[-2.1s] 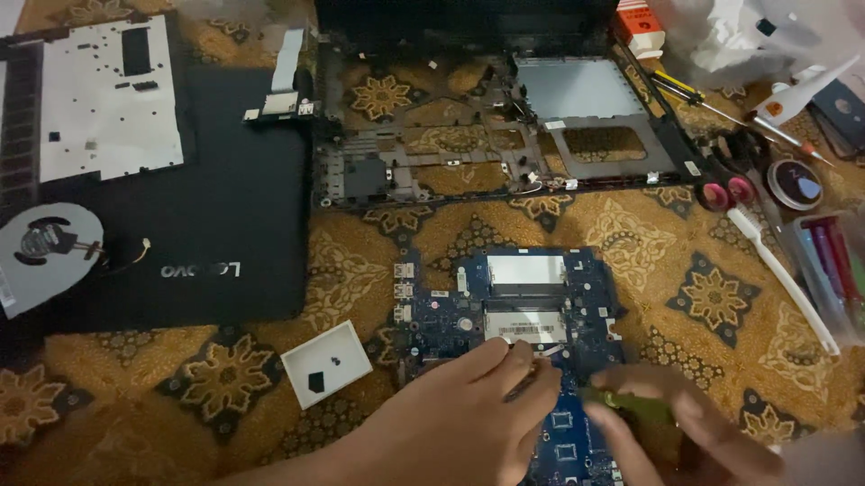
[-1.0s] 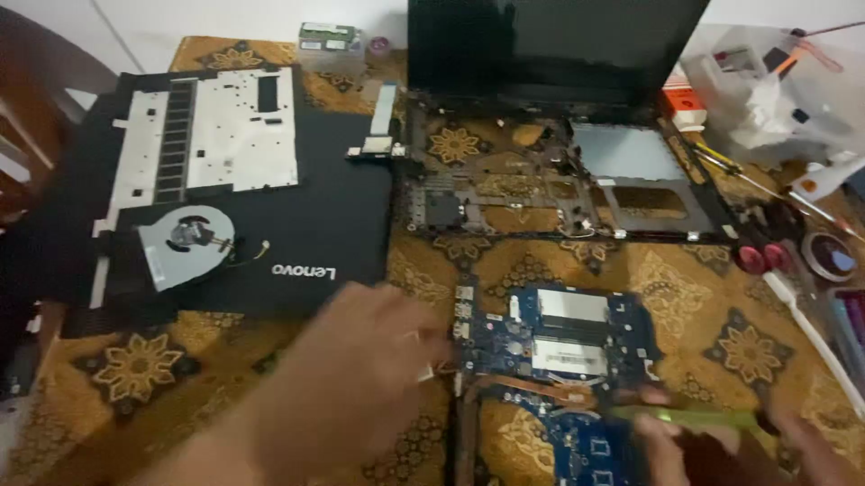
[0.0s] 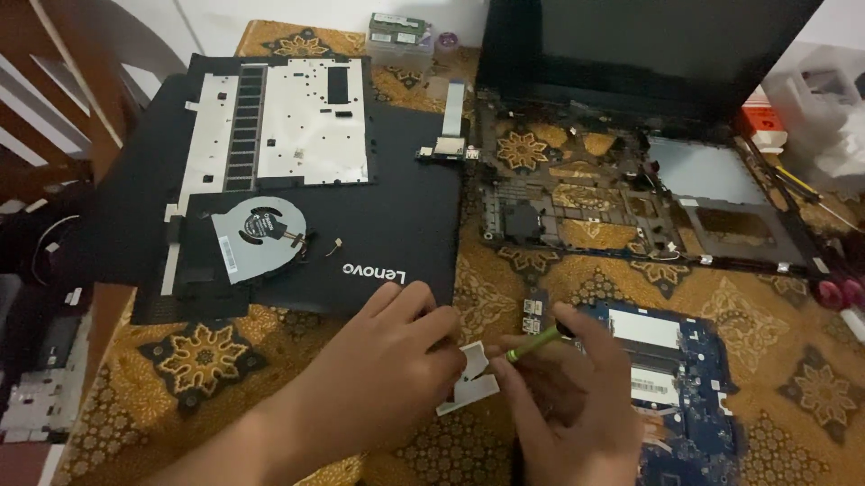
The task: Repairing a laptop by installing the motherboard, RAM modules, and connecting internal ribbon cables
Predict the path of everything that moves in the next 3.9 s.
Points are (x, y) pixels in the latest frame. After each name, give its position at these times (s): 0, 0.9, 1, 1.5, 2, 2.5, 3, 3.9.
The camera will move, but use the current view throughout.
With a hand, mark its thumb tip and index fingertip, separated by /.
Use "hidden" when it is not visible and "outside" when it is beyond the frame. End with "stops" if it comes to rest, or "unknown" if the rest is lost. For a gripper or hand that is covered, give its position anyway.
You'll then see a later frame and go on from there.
green precision screwdriver: (531, 344) (725, 412) (728, 420) (726, 422) (720, 421) (733, 428) (729, 432) (668, 449)
left hand: (457, 374)/(443, 372) (513, 427)/(512, 414) (544, 456)/(552, 429) (619, 475)/(621, 436) (613, 480)/(635, 433) (611, 477)/(631, 432) outside/(630, 430) outside/(628, 432)
right hand: (502, 371)/(564, 306) (677, 416)/(797, 373) (687, 425)/(797, 382) (691, 427)/(806, 387) (684, 426)/(795, 389) (689, 431)/(809, 396) (683, 442)/(805, 406) (721, 428)/(668, 406)

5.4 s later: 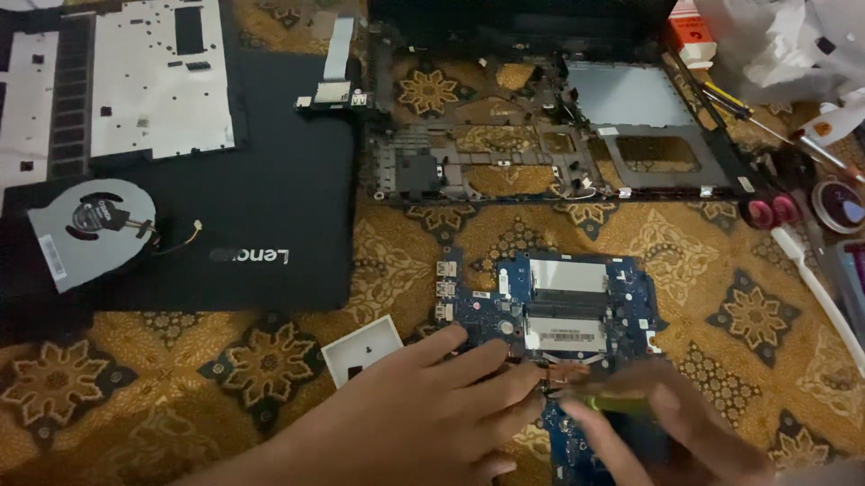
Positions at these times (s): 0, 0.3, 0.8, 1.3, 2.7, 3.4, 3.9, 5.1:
green precision screwdriver: (611, 402) (614, 398) (604, 406) (605, 409) (434, 347) (526, 344) (691, 325) (686, 326)
left hand: (516, 464)/(542, 396) (514, 464)/(540, 396) (515, 468)/(541, 398) (513, 469)/(541, 396) (323, 347)/(339, 345) (339, 354)/(328, 357) (515, 457)/(529, 421) (550, 422)/(597, 375)
right hand: (567, 419)/(588, 373) (634, 375)/(568, 380) (640, 381)/(575, 390) (642, 396)/(574, 391) (414, 377)/(454, 302) (493, 356)/(606, 272) (673, 340)/(742, 291) (654, 342)/(736, 286)

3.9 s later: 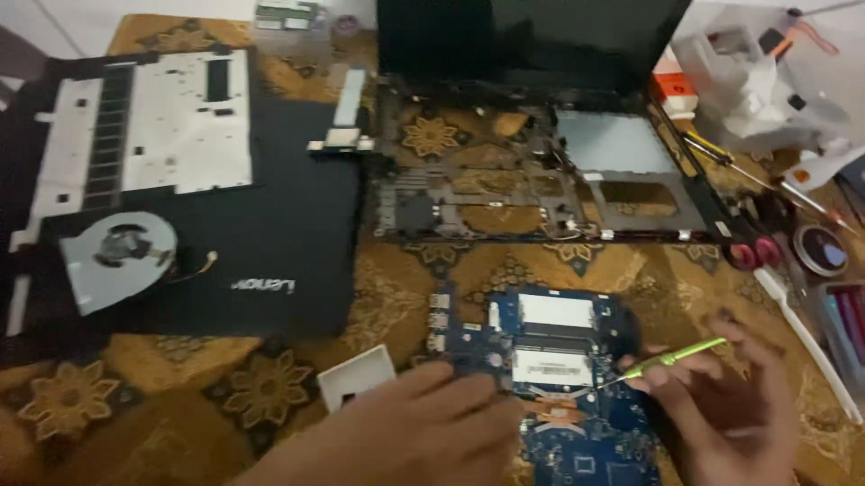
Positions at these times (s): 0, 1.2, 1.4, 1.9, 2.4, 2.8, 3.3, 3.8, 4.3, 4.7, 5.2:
left hand: (498, 480)/(513, 446) (539, 450)/(585, 404) (535, 454)/(590, 407) (544, 445)/(585, 400) (546, 445)/(580, 404) (546, 442)/(580, 400) (581, 434)/(595, 366) (588, 421)/(584, 385) (586, 437)/(582, 393) (593, 446)/(587, 389) (598, 438)/(591, 387)
right hand: (653, 372)/(716, 326) (639, 374)/(715, 321) (639, 370)/(719, 321) (642, 379)/(718, 322) (640, 375)/(715, 321) (642, 377)/(713, 323) (648, 389)/(715, 327) (646, 370)/(717, 317) (650, 369)/(719, 320) (652, 372)/(723, 318) (656, 373)/(734, 323)

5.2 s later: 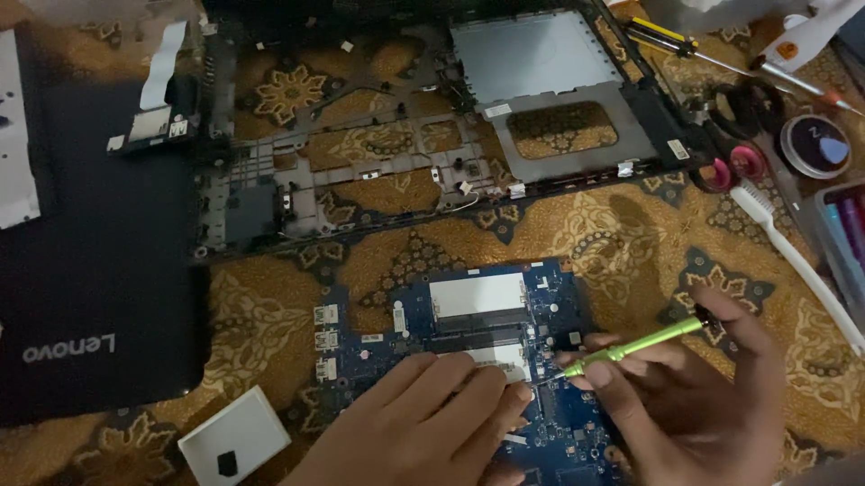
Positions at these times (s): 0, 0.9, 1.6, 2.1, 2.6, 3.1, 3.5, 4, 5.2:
green precision screwdriver: (630, 348) (629, 394) (582, 404) (581, 395) (583, 388) (577, 407) (583, 395) (577, 394) (577, 383)
left hand: (528, 468)/(523, 395) (513, 441)/(521, 393) (486, 472)/(513, 413) (487, 481)/(513, 418) (489, 475)/(513, 416) (491, 473)/(498, 437) (487, 465)/(492, 432) (479, 462)/(489, 438) (474, 459)/(492, 433)
right hand: (599, 368)/(696, 287) (713, 332)/(580, 368) (568, 432)/(646, 383) (571, 426)/(642, 380) (555, 412)/(598, 427) (563, 433)/(616, 383) (562, 416)/(617, 390) (567, 423)/(640, 379) (570, 416)/(617, 364)

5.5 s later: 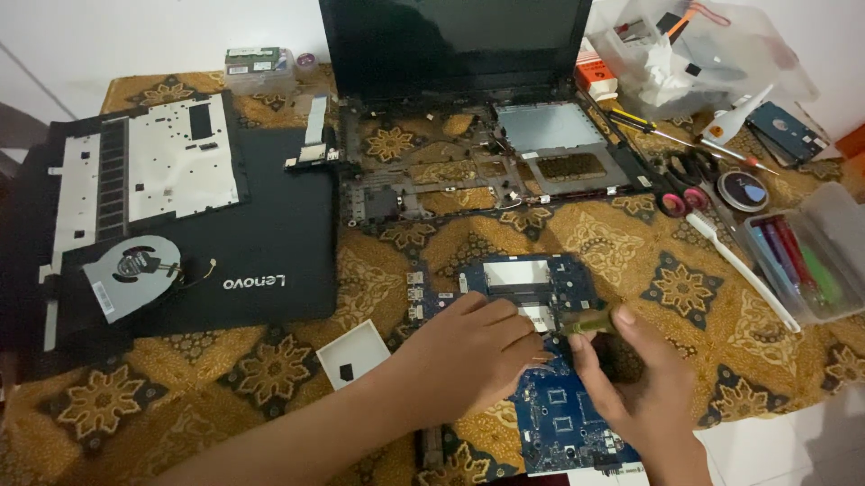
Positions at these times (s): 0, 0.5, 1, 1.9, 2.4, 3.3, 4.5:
right hand: (582, 350)/(619, 309) (578, 344)/(605, 312) (582, 344)/(624, 286) (580, 346)/(617, 308) (588, 342)/(619, 298) (585, 338)/(618, 290) (568, 320)/(583, 333)

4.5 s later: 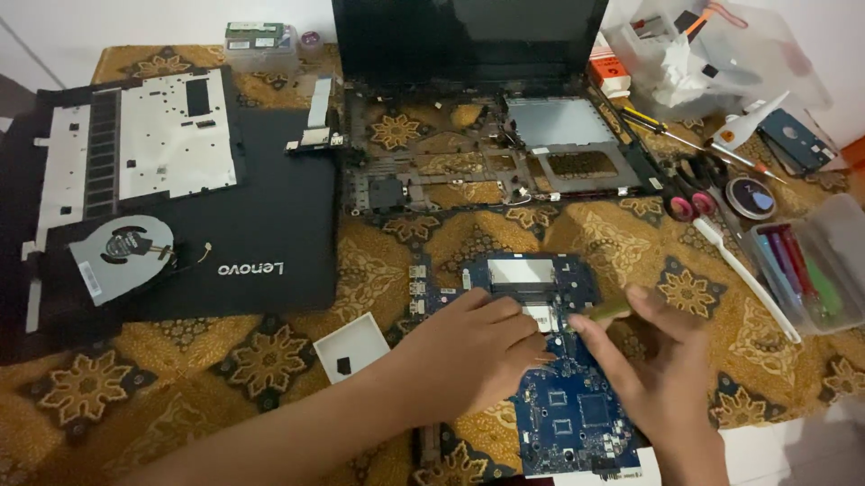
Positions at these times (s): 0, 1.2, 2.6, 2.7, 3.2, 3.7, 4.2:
right hand: (576, 323)/(590, 337) (572, 332)/(570, 331) (569, 326)/(585, 338) (569, 323)/(591, 339) (568, 329)/(593, 339) (571, 328)/(586, 330) (579, 350)/(612, 311)

